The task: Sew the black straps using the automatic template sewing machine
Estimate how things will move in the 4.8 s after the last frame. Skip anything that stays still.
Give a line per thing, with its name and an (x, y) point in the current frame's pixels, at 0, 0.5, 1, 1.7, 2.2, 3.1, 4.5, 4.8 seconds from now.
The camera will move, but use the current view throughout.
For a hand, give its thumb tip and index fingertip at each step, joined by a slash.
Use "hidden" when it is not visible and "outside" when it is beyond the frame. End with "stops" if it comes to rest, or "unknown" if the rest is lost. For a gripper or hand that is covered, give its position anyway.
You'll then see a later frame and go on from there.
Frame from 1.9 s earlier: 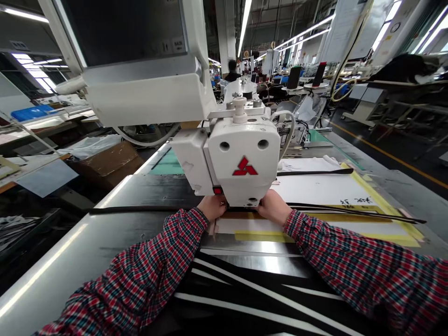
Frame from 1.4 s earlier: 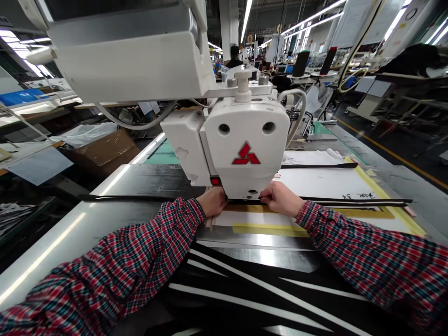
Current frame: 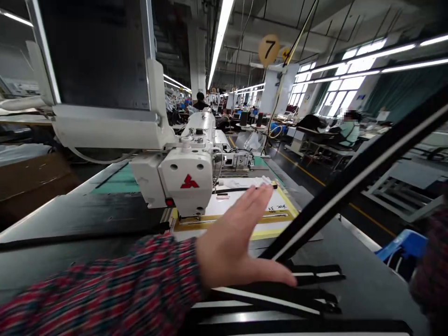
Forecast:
black strap with white stripe: hidden (282, 245) (271, 223) (251, 215) (250, 215) (253, 222) (257, 219) (258, 220)
left hand: (287, 275)/(277, 202) (261, 272)/(255, 271) (174, 232)/(175, 226) (180, 220)/(187, 216) unknown

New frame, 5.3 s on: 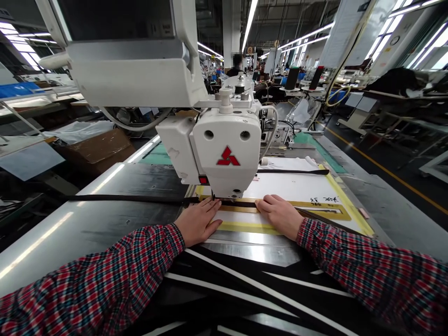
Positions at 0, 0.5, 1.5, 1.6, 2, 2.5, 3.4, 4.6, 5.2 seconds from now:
black strap with white stripe: (294, 208) (282, 210) (268, 204) (269, 204) (266, 202) (262, 205) (240, 203) (219, 201) (221, 202)
white sewing template with yellow tape edges: (273, 194) (260, 193) (260, 188) (260, 189) (259, 187) (258, 190) (238, 191) (221, 187) (224, 188)
left hand: (220, 221)/(222, 203) (204, 220)/(209, 202) (267, 226)/(261, 204) (274, 226)/(268, 204) (282, 226)/(276, 203) (233, 227)/(230, 203) (210, 226)/(213, 202) (222, 233)/(231, 217) (264, 220)/(264, 204)
right hand: (263, 212)/(261, 211) (246, 211)/(245, 210) (283, 213)/(278, 209) (282, 213)/(279, 211) (287, 214)/(286, 212) (288, 213)/(284, 212) (268, 213)/(264, 212) (267, 198)/(260, 199) (277, 214)/(274, 211)

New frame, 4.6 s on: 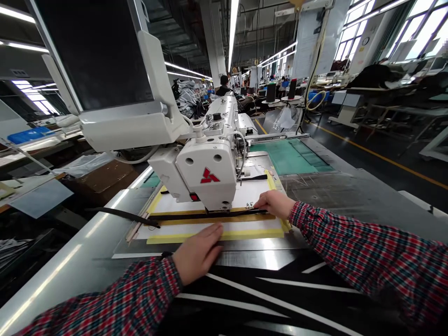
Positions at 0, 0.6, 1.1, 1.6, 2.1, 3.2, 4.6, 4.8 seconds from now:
black strap with white stripe: (216, 215) (216, 215) (216, 214) (212, 214) (204, 216) (180, 218) (144, 219) (139, 219)
black strap with white stripe: hidden hidden hidden hidden hidden hidden (296, 254) (324, 216)
white sewing template with yellow tape edges: (214, 203) (216, 203) (215, 202) (212, 204) (204, 208) (180, 210) (272, 202) (272, 202)
left hand: (219, 246)/(226, 229) (257, 228)/(257, 213) (263, 226)/(264, 211) (223, 234)/(224, 218) (219, 233)/(222, 215) (188, 232)/(195, 216) (124, 215)/(128, 217) (176, 216)/(177, 206)
right hand: (259, 206)/(253, 208) (270, 221)/(268, 218) (277, 218)/(272, 214) (276, 218)/(270, 215) (270, 219)/(265, 217) (239, 220)/(235, 219) (261, 248)/(252, 246) (286, 214)/(278, 214)

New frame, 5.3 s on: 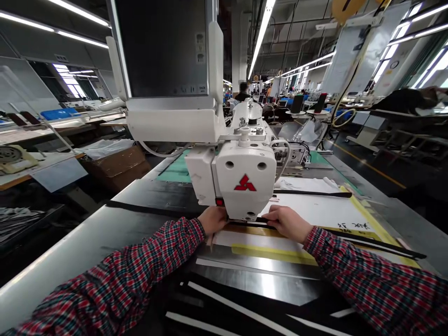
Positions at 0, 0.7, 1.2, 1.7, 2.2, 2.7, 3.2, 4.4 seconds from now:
black strap with white stripe: (322, 233) (314, 228) (303, 221) (322, 234) (322, 232) (318, 231) (315, 231) (289, 228)
white sewing template with yellow tape edges: (301, 219) (301, 219) (301, 219) (302, 222) (301, 219) (300, 218) (296, 216) (272, 215)
right hand: (269, 220)/(260, 221) (257, 222)/(247, 224) (253, 229)/(247, 225) (258, 230)/(256, 229) (273, 233)/(270, 230) (284, 233)/(279, 228) (284, 234)/(279, 229) (262, 225)/(255, 225)

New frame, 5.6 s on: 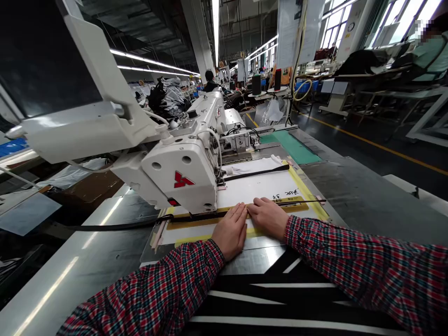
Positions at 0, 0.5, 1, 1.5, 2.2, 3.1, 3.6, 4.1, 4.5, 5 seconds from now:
black strap with white stripe: (249, 210) (250, 211) (251, 209) (246, 212) (235, 214) (213, 218) (204, 218) stops
white sewing template with yellow tape edges: (238, 198) (239, 200) (238, 199) (237, 200) (225, 204) (203, 208) stops
left hand: (249, 227)/(251, 211) (257, 234)/(253, 211) (259, 235)/(255, 210) (214, 241)/(211, 218) (204, 244)/(202, 218) (174, 243)/(179, 221) (172, 242)/(179, 225) (242, 230)/(242, 210) (247, 230)/(249, 212) (250, 228)/(253, 212)
right hand: (253, 216)/(253, 215) (259, 216)/(259, 215) (264, 215)/(264, 214) (265, 216)/(266, 217) (254, 219)/(254, 219) (227, 221)/(228, 221) (248, 207)/(243, 212) (256, 209)/(254, 212) (253, 219)/(254, 217) (261, 215)/(257, 214)

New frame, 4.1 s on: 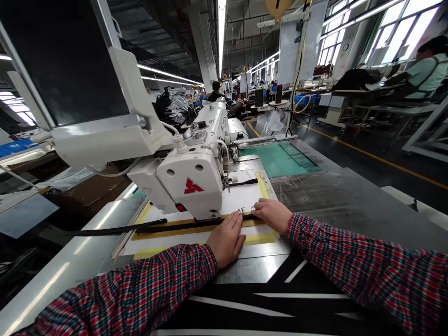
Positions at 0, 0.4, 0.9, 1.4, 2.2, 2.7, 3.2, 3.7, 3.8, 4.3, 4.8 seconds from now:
black strap with white stripe: (109, 231) (109, 231) (109, 231) (109, 231) (109, 231) (109, 231) (109, 231) (100, 233) (99, 235) (90, 251) hidden
black strap with white stripe: (206, 222) (204, 224) (204, 223) (202, 222) (194, 225) (181, 227) (172, 228) (177, 228) stops
white sewing template with yellow tape edges: (203, 213) (205, 211) (205, 210) (201, 211) (191, 215) (180, 217) (170, 217) stops
left hand: (245, 235)/(245, 215) (250, 235)/(252, 218) (253, 233)/(256, 218) (223, 251)/(231, 232) (205, 242)/(208, 223) (189, 244)/(195, 225) (177, 245)/(185, 225) (157, 233)/(153, 218) (156, 232)/(151, 222) (151, 220)/(138, 228) (97, 223)/(99, 207)
right hand: (259, 214)/(256, 217) (255, 224)/(256, 223) (263, 220)/(260, 220) (262, 222)/(257, 219) (252, 224)/(247, 221) (237, 224)/(236, 224) (228, 226)/(223, 224) (246, 216)/(241, 203) (248, 228)/(242, 219) (249, 267)/(237, 260) (246, 262)/(246, 263)

